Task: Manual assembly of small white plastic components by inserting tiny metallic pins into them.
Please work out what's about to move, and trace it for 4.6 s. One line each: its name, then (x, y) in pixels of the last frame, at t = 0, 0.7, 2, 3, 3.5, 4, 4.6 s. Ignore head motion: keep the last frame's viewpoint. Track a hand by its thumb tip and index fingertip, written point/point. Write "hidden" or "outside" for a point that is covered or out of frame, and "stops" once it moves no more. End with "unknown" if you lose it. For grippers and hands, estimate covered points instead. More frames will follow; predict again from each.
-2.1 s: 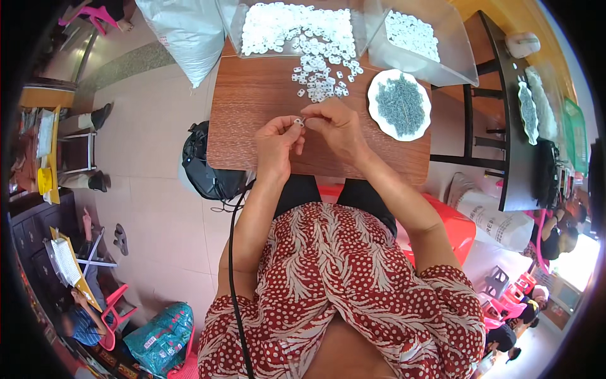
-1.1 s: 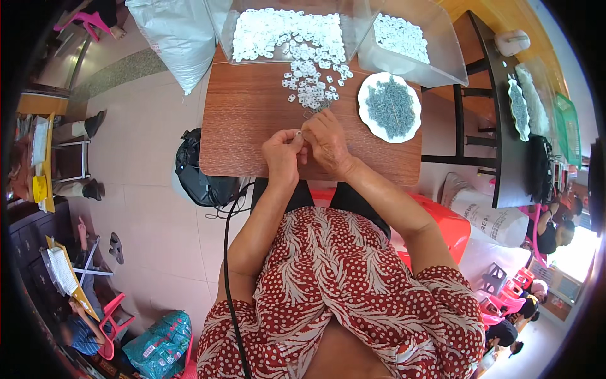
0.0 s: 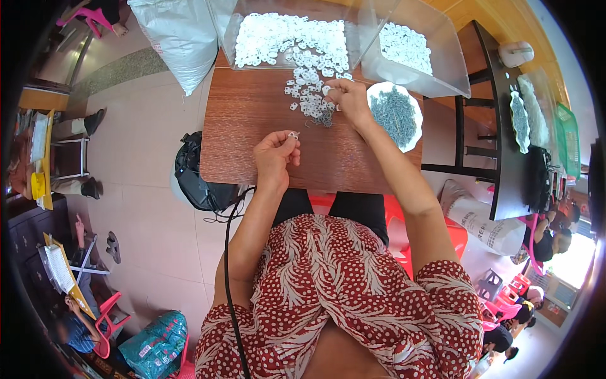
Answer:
small white plastic insert: (293, 135) hidden (274, 126) (282, 136) (283, 138) (285, 134) (288, 130)
tiny metal wire pin: (297, 135) hidden (278, 124) (286, 135) (286, 136) (289, 132) (292, 128)
white plastic two-hole shell: (327, 90) (321, 105) (293, 136) hidden hidden hidden hidden
right hand: (329, 93)/(326, 88) (326, 108)/(321, 101) (300, 136)/(302, 128) (317, 86)/(319, 82) (318, 81)/(318, 77) (317, 83)/(316, 82) (318, 110)/(311, 101)

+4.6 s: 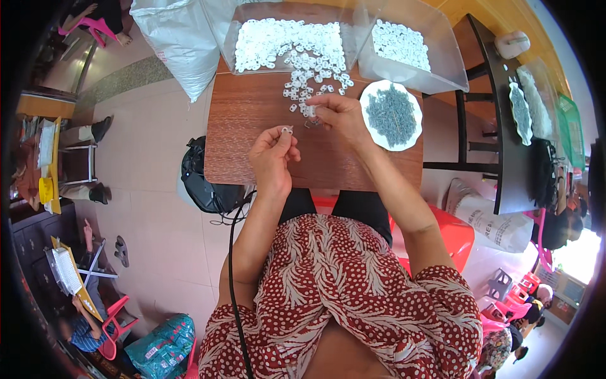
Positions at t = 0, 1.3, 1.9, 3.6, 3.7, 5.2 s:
small white plastic insert: (287, 130) (296, 138) (295, 138) (308, 137) (308, 138) (299, 146)
white plastic two-hole shell: (311, 111) (302, 130) (301, 132) (310, 134) (309, 135) (299, 141)
left hand: (285, 131)/(287, 130) (293, 140)/(296, 139) (294, 140)/(297, 139) (302, 136)/(304, 126) (302, 136)/(303, 126) (289, 145)/(293, 137)
right hand: (316, 110)/(309, 101) (309, 130)/(301, 121) (310, 133)/(301, 124) (311, 143)/(312, 128) (311, 143)/(311, 128) (301, 147)/(304, 132)

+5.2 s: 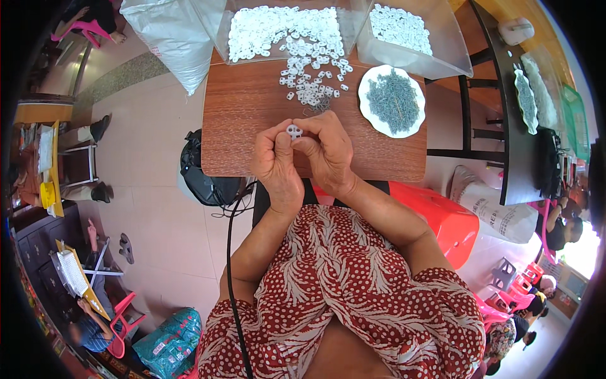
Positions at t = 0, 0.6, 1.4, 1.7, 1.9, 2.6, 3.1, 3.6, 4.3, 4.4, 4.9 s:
small white plastic insert: (294, 135) (295, 136) (300, 138) (300, 135) (316, 136) hidden hidden hidden hidden hidden hidden
white plastic two-hole shell: (294, 130) (295, 133) (299, 134) (300, 133) (316, 133) hidden hidden hidden hidden hidden hidden
left hand: (284, 134)/(288, 126) (285, 138)/(292, 132) (286, 138)/(293, 133) (290, 134)/(297, 133) (304, 132)/(311, 129) (304, 115)/(296, 111) (288, 122)/(287, 110) (283, 99)/(276, 93) (287, 98)/(281, 93) (282, 99)/(277, 95) (280, 97)/(276, 95)
right hand: (297, 137)/(299, 121) (296, 138)/(300, 126) (297, 138)/(304, 125) (300, 135)/(305, 126) (320, 134)/(321, 129) (414, 46)/(420, 39) (317, 123)/(317, 116) (306, 123)/(306, 122) (310, 126)/(313, 124) stops

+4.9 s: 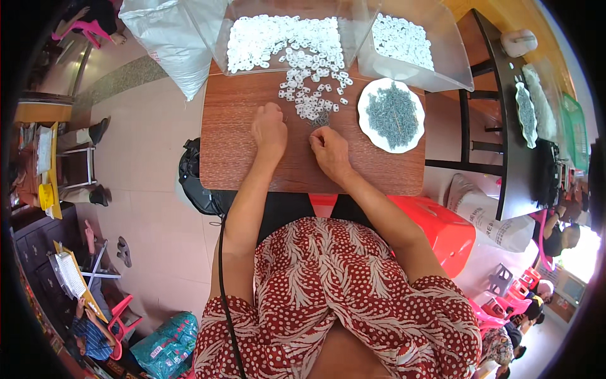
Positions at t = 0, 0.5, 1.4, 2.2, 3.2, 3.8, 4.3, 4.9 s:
left hand: (279, 109)/(275, 107) (282, 119)/(282, 117) (303, 146)/(304, 141) (305, 149)/(307, 148) (303, 149)/(305, 147) stops
right hand: (313, 138)/(317, 137) (323, 137)/(325, 135) (313, 148)/(314, 138) (315, 151)/(317, 141) (312, 150)/(312, 144) (310, 150)/(312, 149) stops

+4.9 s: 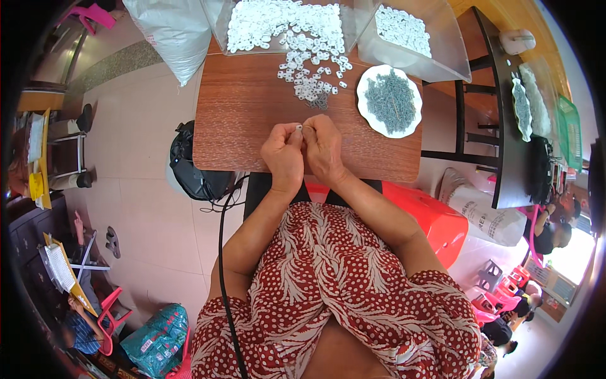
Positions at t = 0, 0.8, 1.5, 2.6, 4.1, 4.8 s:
small white plastic insert: (298, 127) (288, 119) (290, 107) (301, 124) (304, 130) (301, 133)
tiny metal wire pin: (302, 127) (295, 121) (297, 109) (306, 124) hidden hidden
white plastic two-hole shell: hidden hidden (313, 89) (313, 118) (306, 126) (303, 128)
left hand: (298, 129)/(300, 128) (288, 120)/(289, 119) (288, 109)/(290, 108) (299, 125)/(301, 123) (302, 128)/(302, 127) (300, 132)/(300, 119)
right hand: (307, 126)/(308, 129) (300, 60)/(308, 62) (318, 89)/(312, 84) (318, 118)/(313, 112) (314, 128)/(311, 119) (307, 135)/(306, 124)

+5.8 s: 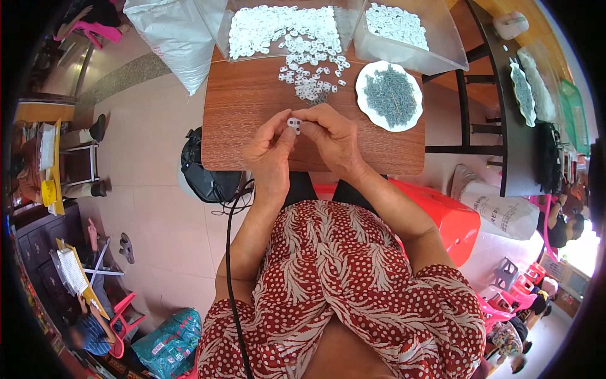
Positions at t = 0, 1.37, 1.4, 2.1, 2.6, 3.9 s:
small white plastic insert: (296, 131) (293, 132) (293, 131) (294, 127) (291, 127) (261, 125)
white plastic two-hole shell: (294, 122) (291, 123) (291, 124) (291, 121) (289, 121) (259, 119)
left hand: (293, 128)/(290, 111) (288, 130)/(287, 117) (288, 129)/(287, 117) (287, 126)/(284, 114) (288, 129)/(283, 114) (255, 126)/(250, 109)
right hand: (304, 126)/(298, 114) (300, 126)/(296, 118) (300, 127)/(296, 118) (299, 131)/(296, 114) (297, 129)/(293, 113) (270, 124)/(263, 112)

